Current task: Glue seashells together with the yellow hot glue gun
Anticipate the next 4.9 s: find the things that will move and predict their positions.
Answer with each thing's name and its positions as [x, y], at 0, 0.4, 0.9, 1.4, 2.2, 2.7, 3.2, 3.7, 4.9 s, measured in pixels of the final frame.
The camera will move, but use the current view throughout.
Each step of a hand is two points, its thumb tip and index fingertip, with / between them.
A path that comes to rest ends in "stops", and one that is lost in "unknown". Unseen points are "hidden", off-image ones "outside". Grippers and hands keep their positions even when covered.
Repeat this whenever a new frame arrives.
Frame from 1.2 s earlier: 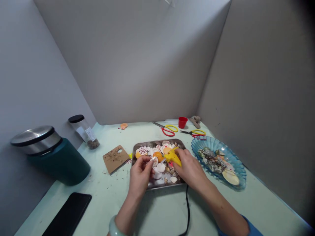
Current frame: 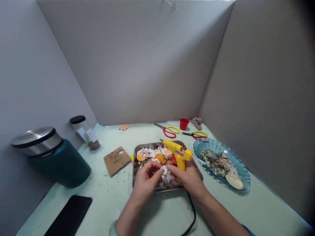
yellow hot glue gun: [179, 153] [182, 152] [178, 156] [164, 165] stops
small white seashell: [164, 168] [165, 168] [153, 160] [149, 156] stops
left hand: [165, 169]/[162, 171] [165, 168]/[164, 168] [155, 161]/[153, 162] [148, 158]/[146, 159] stops
right hand: [167, 164]/[169, 157] [169, 163]/[171, 157] [169, 168]/[167, 159] [169, 175]/[166, 169] [166, 175]/[163, 172] [166, 175]/[163, 173] [166, 175]/[163, 172] stops

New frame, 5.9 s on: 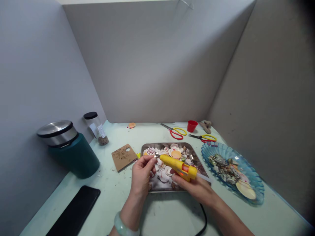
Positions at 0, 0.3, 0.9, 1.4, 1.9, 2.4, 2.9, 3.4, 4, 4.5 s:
yellow hot glue gun: [179, 167] [179, 167] [183, 171] [189, 165] stops
small white seashell: [156, 156] [156, 157] [156, 155] [156, 156] [157, 159] [165, 161] [165, 162] stops
left hand: [156, 158]/[155, 159] [156, 157]/[154, 159] [156, 157]/[154, 158] [156, 158]/[154, 159] [159, 159]/[157, 160] [165, 163]/[164, 163] [166, 163]/[165, 164] [166, 164]/[167, 164] stops
right hand: [173, 175]/[168, 170] [173, 174]/[169, 169] [189, 170]/[188, 163] [170, 171]/[170, 174] [169, 160]/[168, 162] [172, 161]/[171, 161] [170, 162]/[170, 162] stops

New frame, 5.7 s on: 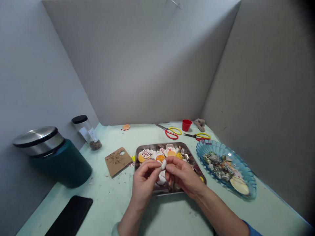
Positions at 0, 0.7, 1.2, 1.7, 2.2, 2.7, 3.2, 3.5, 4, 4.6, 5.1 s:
small white seashell: [162, 166] [156, 164] [82, 128] [160, 169] [158, 170] [157, 168] [158, 170] stops
small white seashell: [164, 165] [157, 164] [84, 127] [161, 169] [159, 170] [158, 168] [159, 170] stops
left hand: [161, 168]/[162, 168] [154, 159]/[152, 163] [74, 132]/[73, 135] [159, 171]/[159, 171] [160, 172]/[157, 164] [159, 172]/[156, 164] [159, 173]/[159, 166] [160, 173]/[158, 167] [160, 174]/[160, 168] stops
right hand: [165, 165]/[163, 164] [161, 168]/[160, 162] [163, 166]/[162, 162] [164, 167]/[162, 163] [163, 170]/[160, 169] [162, 171]/[162, 173] [163, 171]/[162, 174] [163, 171]/[162, 174] [163, 171]/[164, 177] stops

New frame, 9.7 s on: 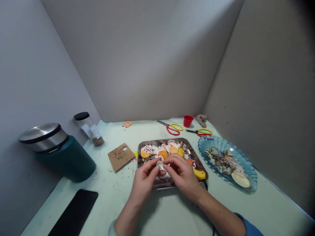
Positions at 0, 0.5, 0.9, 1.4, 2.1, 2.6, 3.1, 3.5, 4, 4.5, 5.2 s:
yellow hot glue gun: [190, 168] [190, 168] [190, 168] [190, 168] [190, 168] [190, 168] [190, 168] [190, 168] [190, 168] [182, 166] [194, 150]
small white seashell: [160, 165] [160, 165] [160, 165] [162, 163] [162, 164] [161, 165] [162, 164] [155, 159] stops
small white seashell: [161, 166] [161, 166] [161, 166] [163, 164] [162, 164] [162, 165] [162, 164] [156, 159] stops
left hand: [162, 166]/[161, 158] [162, 166]/[160, 157] [162, 166]/[160, 158] [162, 167]/[161, 159] [164, 169]/[162, 160] [164, 168]/[163, 162] [164, 167]/[162, 160] [153, 160]/[155, 157] [157, 163]/[157, 159] stops
right hand: [165, 165]/[163, 166] [164, 166]/[162, 166] [165, 166]/[162, 166] [166, 164]/[164, 165] [166, 165]/[166, 170] [166, 165]/[165, 170] [166, 164]/[167, 169] [197, 150]/[196, 153] [216, 157]/[212, 158] [184, 172]/[185, 166] [189, 156]/[188, 153]

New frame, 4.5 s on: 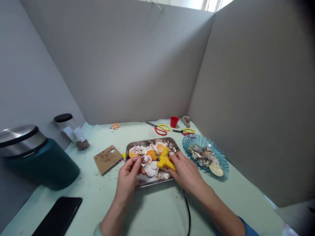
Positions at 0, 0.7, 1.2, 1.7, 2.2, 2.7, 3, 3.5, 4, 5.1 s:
yellow hot glue gun: [165, 161] [173, 144] [190, 143] [193, 144] [193, 145] [194, 145] [193, 143] [189, 147] [182, 150] [166, 141]
left hand: [142, 159]/[143, 158] [143, 159]/[144, 160] [154, 168]/[158, 166] [137, 160]/[141, 160] [151, 165]/[148, 170] [149, 165]/[150, 166] [150, 164]/[150, 165] [153, 169]/[154, 170] [152, 165]/[155, 168] [145, 157]/[146, 155]
right hand: [169, 168]/[170, 162] [172, 152]/[172, 149] [175, 151]/[172, 149] [175, 152]/[173, 151] [175, 152]/[174, 150] [175, 152]/[173, 151] [175, 152]/[174, 150] [171, 157]/[170, 153] [168, 159]/[168, 158] [158, 153]/[161, 151]

